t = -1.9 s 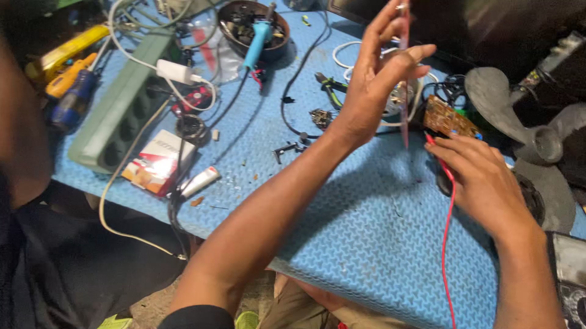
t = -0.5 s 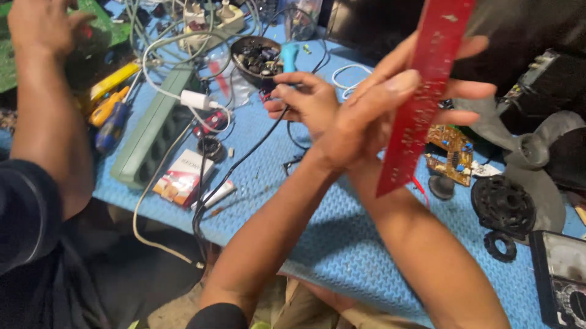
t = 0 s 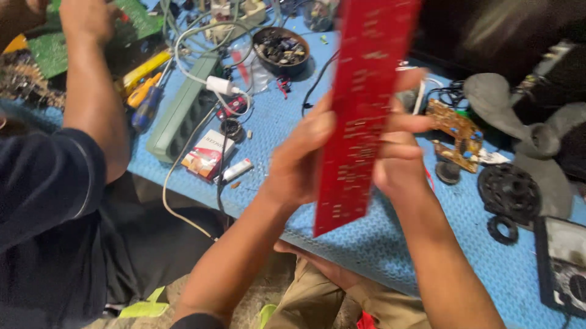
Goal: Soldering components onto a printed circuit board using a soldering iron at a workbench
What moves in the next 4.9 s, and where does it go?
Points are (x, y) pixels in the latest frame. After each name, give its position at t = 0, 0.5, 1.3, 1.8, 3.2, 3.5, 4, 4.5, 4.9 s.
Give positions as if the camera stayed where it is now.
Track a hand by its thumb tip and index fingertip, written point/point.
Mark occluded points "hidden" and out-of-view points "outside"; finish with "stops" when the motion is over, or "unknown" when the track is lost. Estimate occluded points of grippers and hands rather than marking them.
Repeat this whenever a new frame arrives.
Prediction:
long red circuit board: (364, 105) (433, 137) (468, 177) (459, 179) (368, 204) (359, 202) (352, 199) stops
blue-handled soldering iron: (399, 103) (514, 198) (540, 220) (558, 231) (472, 278) (519, 291) (537, 295) outside (476, 301)
left hand: (332, 126)/(376, 83) (407, 219)/(380, 162) (389, 220)/(389, 215) (402, 232)/(401, 227) (379, 225)/(380, 228) (365, 229)/(367, 230) (355, 223)/(359, 224) (356, 224)/(360, 223) (355, 230)/(360, 229)
right hand: (357, 119)/(367, 79) (459, 234)/(464, 216) (446, 220)/(468, 237) (452, 220)/(472, 242) (470, 311)/(485, 287) outside/(519, 314) outside outside outside/(522, 319)

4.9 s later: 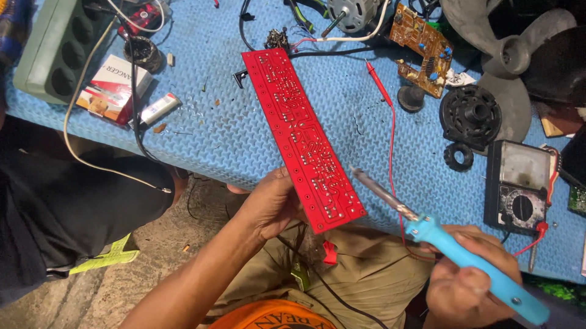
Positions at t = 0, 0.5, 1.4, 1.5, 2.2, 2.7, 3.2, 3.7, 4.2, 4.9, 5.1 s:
long red circuit board: (302, 139) (301, 139) (302, 138) (302, 138) (301, 137) (300, 135) (299, 133) (299, 130) (314, 122) (397, 110) (392, 109)
blue-handled soldering iron: (424, 229) (396, 210) (397, 200) (396, 200) (395, 197) (392, 196) (390, 195) (407, 180) (387, 186) (500, 183) (504, 188)
left hand: (306, 169)/(313, 167) (308, 169)/(316, 166) (313, 170)/(323, 165) (314, 169)/(324, 164) (315, 167)/(326, 162) (316, 164)/(326, 162) (318, 163)/(327, 165) (317, 159)/(322, 173) (330, 164)/(333, 177) (320, 139)/(321, 137) (316, 135)/(316, 132)
right hand: (472, 271)/(465, 241) (444, 237)/(434, 216) (445, 220)/(430, 201) (443, 220)/(428, 200) (440, 215)/(425, 197) (435, 213)/(422, 195) (429, 214)/(417, 196) (429, 225)/(433, 196) (361, 211)/(371, 218) (443, 196)/(476, 211) (446, 199)/(482, 218)

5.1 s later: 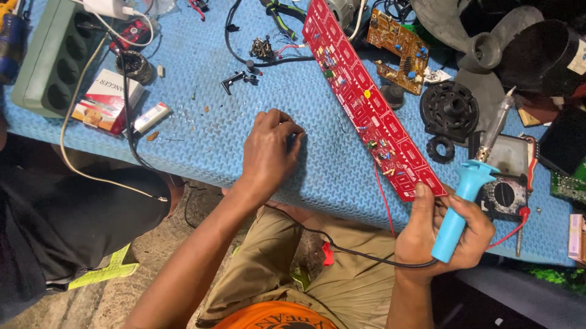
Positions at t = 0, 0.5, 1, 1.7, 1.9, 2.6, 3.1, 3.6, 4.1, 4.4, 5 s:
long red circuit board: (368, 108) (363, 109) (350, 108) (339, 105) (343, 105) (348, 107) (351, 112) (346, 112) (351, 118) (353, 120) (351, 127)
blue-handled soldering iron: (475, 175) (474, 175) (472, 177) (455, 171) (461, 177) (457, 193) (448, 202) (437, 202) (434, 195) stops
tiny electronic component with wire leads: hidden (287, 135) (291, 154) (330, 177) (357, 172) (367, 167) (368, 169) (363, 170) (363, 169) (363, 170) (362, 175)
left hand: (301, 136)/(301, 134) (282, 140)/(289, 133) (299, 153)/(301, 145) (340, 177)/(340, 169) (357, 179)/(355, 166) (366, 172)/(364, 163) (364, 172)/(363, 167) (359, 172)/(358, 167) (362, 175)/(361, 166) (361, 175)/(361, 168) (361, 179)/(357, 178)
right hand: (425, 189)/(458, 204) (424, 191)/(457, 205) (423, 194)/(459, 208) (417, 194)/(451, 201) (418, 197)/(452, 208) (406, 204)/(434, 224) (399, 212)/(422, 230) (391, 210)/(407, 229) (392, 205)/(409, 219) (389, 205)/(407, 217) (388, 208)/(406, 219)

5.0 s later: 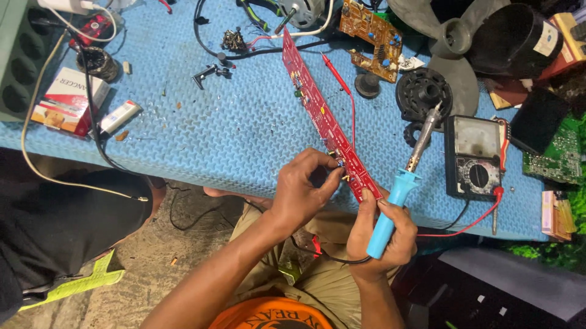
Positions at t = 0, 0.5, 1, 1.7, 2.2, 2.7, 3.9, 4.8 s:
long red circuit board: (326, 117) (313, 128) (299, 146) stops
blue-handled soldering iron: (406, 181) (376, 196) (348, 214) (372, 229) (363, 248) (358, 244) (363, 241) (363, 235)
left hand: (340, 169)/(336, 168) (329, 178)/(329, 176) (312, 199)/(318, 197) (304, 201)/(311, 200) (305, 203)/(313, 201) (304, 202)/(312, 200) stops
right hand: (367, 196)/(384, 206) (337, 213)/(351, 222) (306, 244)/(329, 247) (376, 280)/(390, 247) (386, 274)/(380, 255) (383, 268)/(378, 249) (392, 256)/(383, 247) (387, 249)/(379, 242)

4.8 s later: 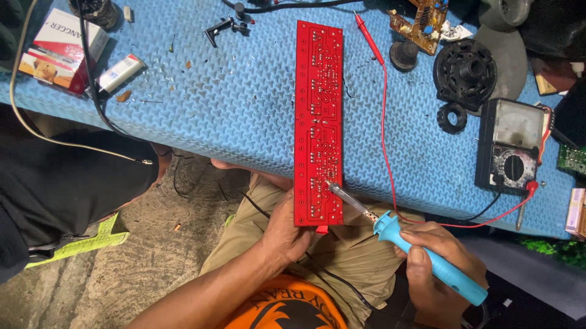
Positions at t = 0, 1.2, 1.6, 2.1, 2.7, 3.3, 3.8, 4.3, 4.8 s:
long red circuit board: (319, 125) (314, 129) (320, 129) (348, 120) (352, 118) (341, 123) (343, 112) (457, 166) (464, 189)
blue-handled soldering iron: (388, 227) (401, 212) (356, 207) (420, 207) (426, 205) (397, 208) (458, 193) (462, 216) (470, 224)
left hand: (315, 184)/(326, 182) (316, 189)/(320, 188) (323, 185)/(326, 178) (292, 144)/(292, 141) (282, 100)/(287, 91) (337, 155)/(340, 123) (323, 181)/(334, 147) (384, 255)/(398, 218) (409, 269)/(416, 232)
right hand: (415, 245)/(406, 236) (391, 262)/(393, 250) (328, 234)/(348, 239) (383, 221)/(400, 233) (384, 220)/(406, 229) (352, 229)/(378, 237) (410, 233)/(428, 219) (412, 227)/(448, 186) (455, 239)/(464, 161)

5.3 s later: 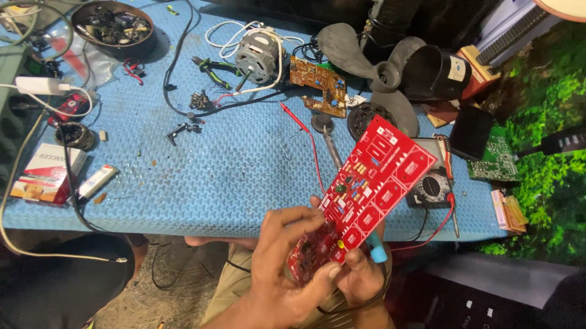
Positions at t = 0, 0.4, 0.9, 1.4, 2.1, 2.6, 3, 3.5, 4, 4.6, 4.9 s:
long red circuit board: (353, 208) (344, 213) (337, 200) (304, 213) (290, 210) (287, 211) (285, 209) (284, 203) (282, 210) stops
blue-handled soldering iron: (371, 236) (361, 238) (364, 211) (352, 214) (336, 212) (336, 214) (329, 204) (324, 198) (330, 202) (340, 235) (329, 239)
left hand: (335, 263)/(318, 221) (349, 258)/(329, 199) (333, 247)/(315, 196) (290, 230)/(293, 188) (270, 223)/(292, 184) (269, 231)/(289, 184) (270, 222)/(287, 177) (271, 216)/(284, 173) (264, 206)/(275, 173) stops
right hand: (348, 253)/(362, 195) (330, 269)/(350, 223) (311, 278)/(354, 240) (290, 271)/(327, 244) (279, 262)/(312, 233) (278, 262)/(311, 234) (277, 253)/(308, 223) (277, 244)/(306, 215) (299, 242)/(312, 224) (341, 270)/(344, 247) (337, 267)/(340, 245)

